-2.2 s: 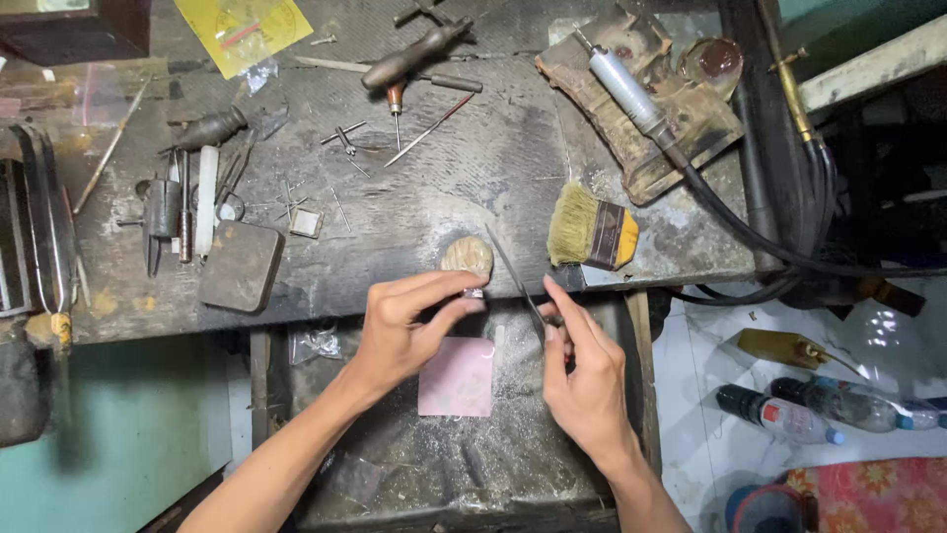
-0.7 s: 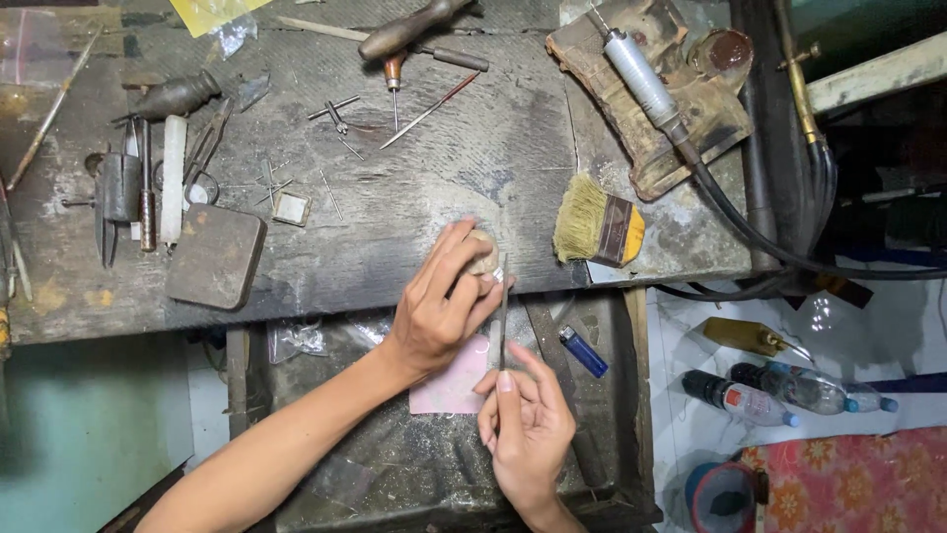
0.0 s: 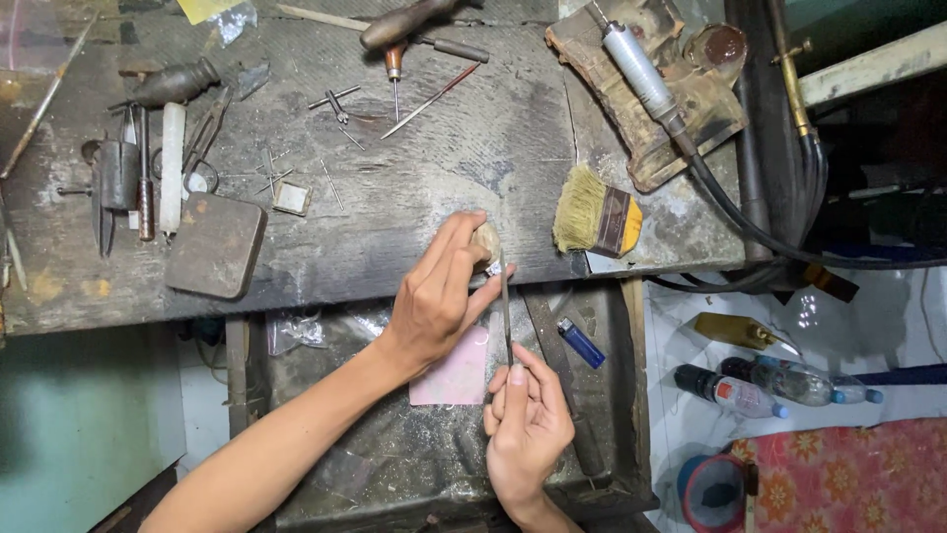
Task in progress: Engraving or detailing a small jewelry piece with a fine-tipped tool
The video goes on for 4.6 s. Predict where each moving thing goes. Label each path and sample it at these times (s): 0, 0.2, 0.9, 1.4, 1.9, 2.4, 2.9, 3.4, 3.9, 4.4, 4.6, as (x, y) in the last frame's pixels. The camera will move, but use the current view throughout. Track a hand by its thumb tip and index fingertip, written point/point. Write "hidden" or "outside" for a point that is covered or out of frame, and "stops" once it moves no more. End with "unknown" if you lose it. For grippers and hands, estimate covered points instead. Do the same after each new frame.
thin metal hand file: (506, 314) (506, 319) (506, 304) (505, 266) (505, 258) (500, 304) (510, 261) (502, 289) (496, 311) (507, 275) (505, 260)
right hand: (517, 374)/(518, 348) (503, 382)/(509, 350) (508, 371)/(509, 339) (508, 331)/(509, 301) (508, 324)/(507, 286) (490, 367)/(498, 333) (491, 323)/(486, 305) (484, 345)/(485, 327) (479, 370)/(475, 354) (503, 336)/(498, 331) (516, 329)/(499, 315)

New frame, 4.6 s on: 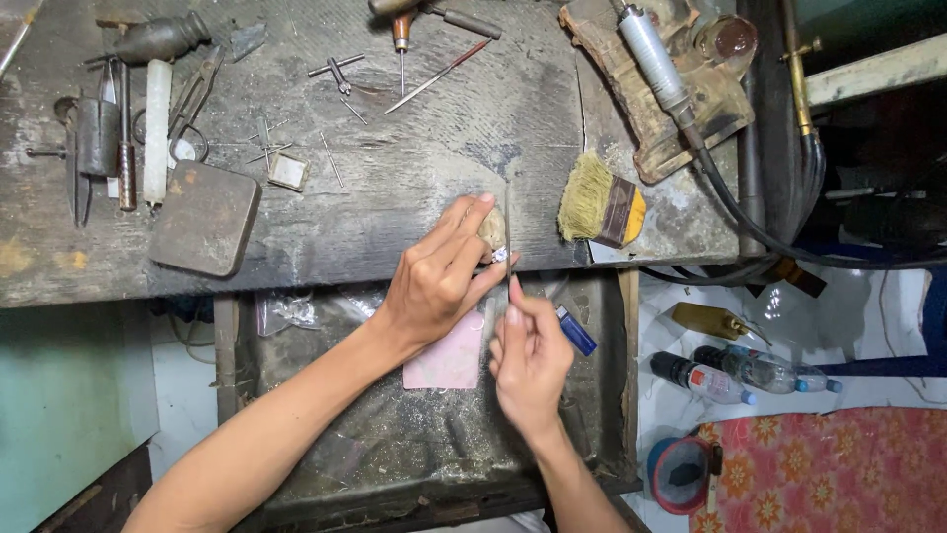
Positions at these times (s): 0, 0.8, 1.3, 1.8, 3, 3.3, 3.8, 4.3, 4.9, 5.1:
thin metal hand file: (507, 246) (502, 231) (506, 244) (510, 277) (508, 248) (513, 234) (507, 263) (497, 296) (501, 282) (510, 260)
right hand: (516, 316)/(499, 302) (521, 286)/(501, 274) (519, 305)/(508, 297) (509, 338)/(501, 331) (506, 318)/(489, 305) (502, 297)/(498, 278) (491, 328)/(483, 322) (473, 357)/(470, 346) (483, 334)/(484, 325) (486, 316)/(486, 311)

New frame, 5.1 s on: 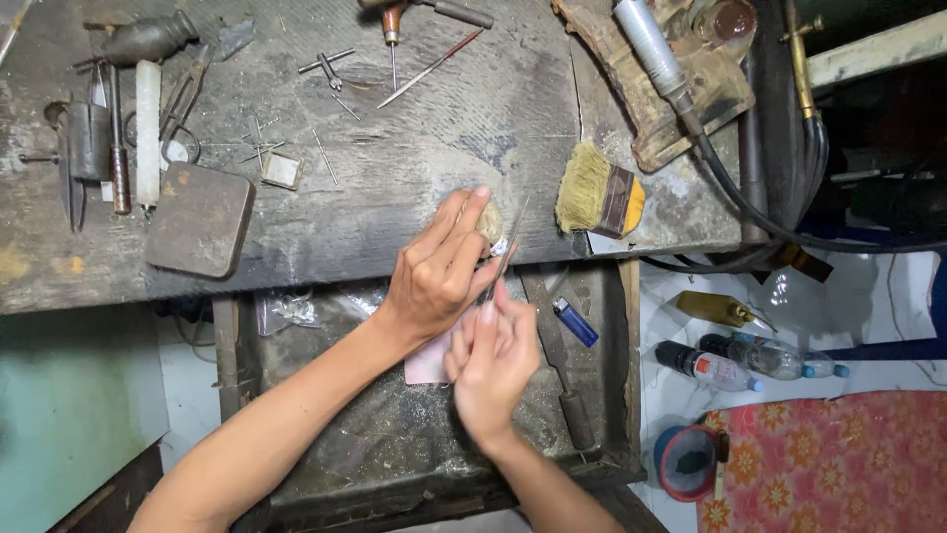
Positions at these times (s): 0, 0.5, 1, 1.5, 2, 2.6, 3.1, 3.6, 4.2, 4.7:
thin metal hand file: (506, 253) (497, 279) (506, 270) (508, 230) (499, 220) (514, 267) (502, 240) (495, 220) (508, 280) (505, 271)
right hand: (483, 310)/(483, 304) (479, 339)/(475, 321) (502, 332)/(488, 316) (513, 297)/(498, 283) (518, 291)/(500, 279) (543, 311)/(526, 299) (534, 287)/(516, 272) (517, 283)/(497, 269) (504, 343)/(496, 330) (496, 332)/(488, 332)

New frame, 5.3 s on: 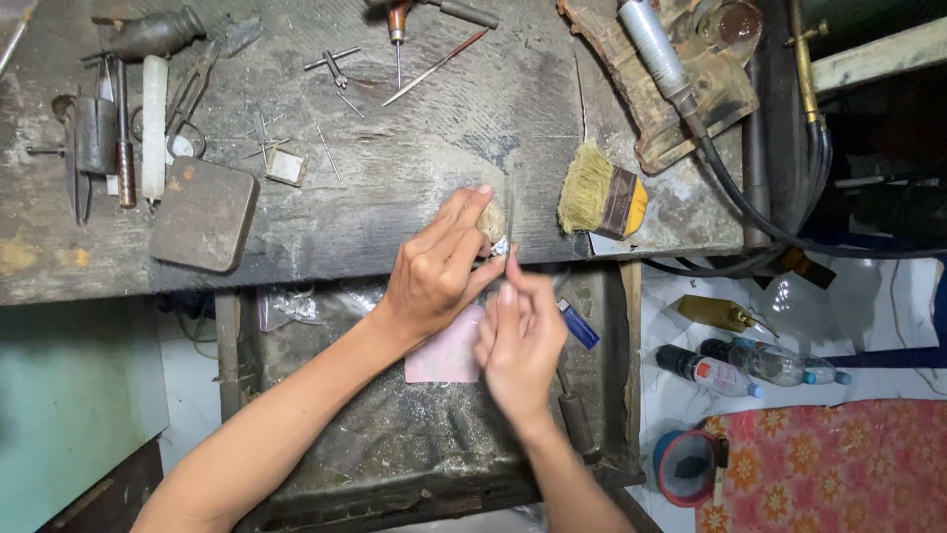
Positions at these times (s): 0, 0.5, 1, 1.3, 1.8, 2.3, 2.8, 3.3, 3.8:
thin metal hand file: (511, 228) (498, 279) (504, 265) (498, 271) (488, 286) (493, 278) (510, 247) (505, 268) (509, 278)
right hand: (506, 294)/(491, 280) (475, 335)/(472, 331) (480, 311)/(482, 308) (473, 324)/(472, 324) (459, 347)/(468, 317) (468, 330)/(470, 307) (498, 308)/(484, 290) (503, 331)/(487, 311) (500, 340)/(493, 332)

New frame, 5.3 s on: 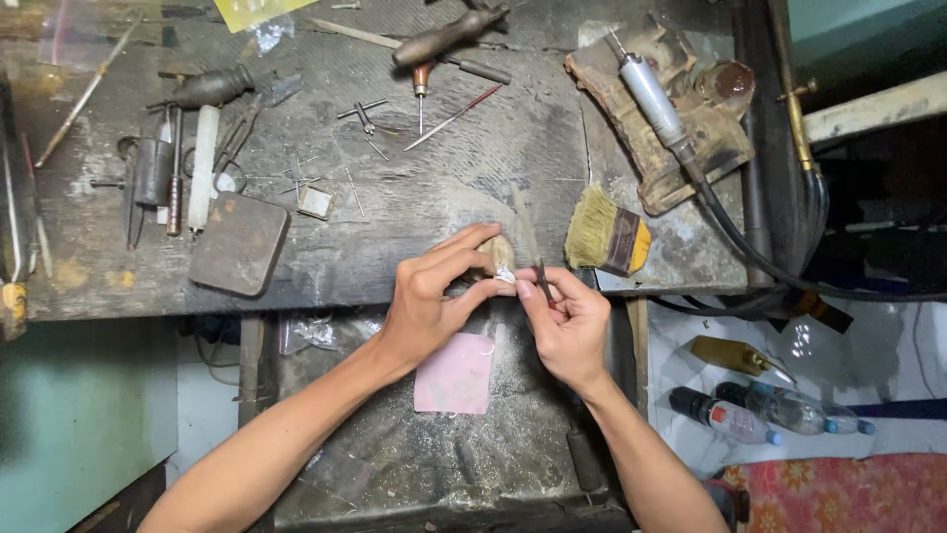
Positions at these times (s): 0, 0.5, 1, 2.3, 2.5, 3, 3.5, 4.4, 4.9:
thin metal hand file: (533, 249) (531, 257) (534, 262) (529, 266) (530, 266) (527, 264) (520, 270) (516, 249) (516, 223)
small silver jewelry piece: (505, 275) (512, 294) (513, 293) (509, 240) stops
left hand: (510, 284)/(492, 274) (516, 305)/(507, 292) (510, 305)/(513, 284) (501, 241)/(518, 235) (501, 237)/(519, 237) (505, 235)/(520, 238) (507, 238)/(511, 240) (508, 238)/(521, 227) (508, 243)/(517, 235)
right hand: (526, 286)/(520, 277) (520, 306)/(511, 305) (517, 307)/(513, 301) (529, 333)/(525, 300) (530, 327)/(536, 296) (526, 325)/(534, 295) (523, 330)/(525, 303) (524, 312)/(523, 278) (512, 286)/(520, 251)

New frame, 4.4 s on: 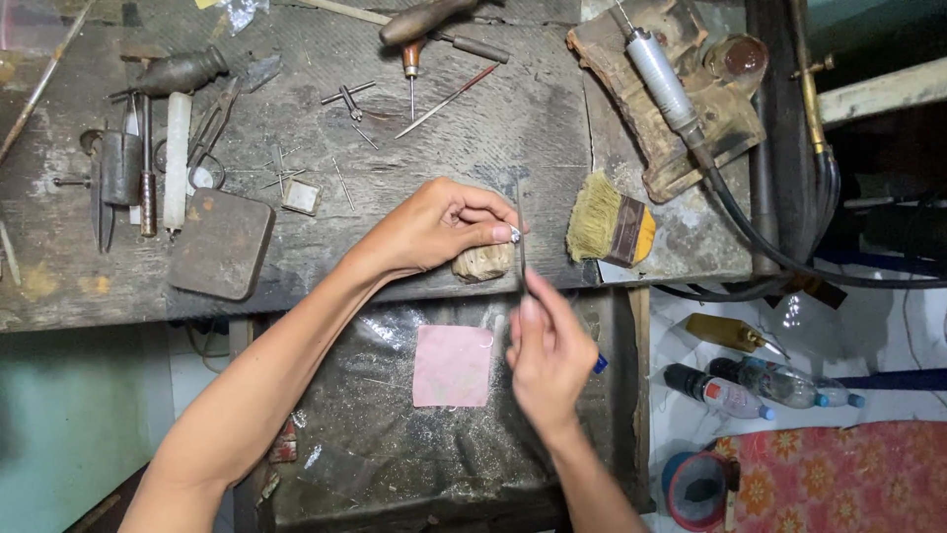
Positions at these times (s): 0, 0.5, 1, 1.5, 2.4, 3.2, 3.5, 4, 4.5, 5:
thin metal hand file: (521, 243) (520, 216) (520, 259) (524, 221) (530, 215) (521, 257) (521, 261) (522, 235) (511, 214) (536, 247)
right hand: (530, 308)/(528, 273) (518, 283)/(524, 245) (513, 334)/(519, 297) (510, 291)/(521, 252) (506, 282)/(507, 253) (509, 327)/(497, 312) (511, 336)/(506, 335) (536, 295)/(523, 287) (547, 271)/(533, 262) (581, 292)/(566, 284)

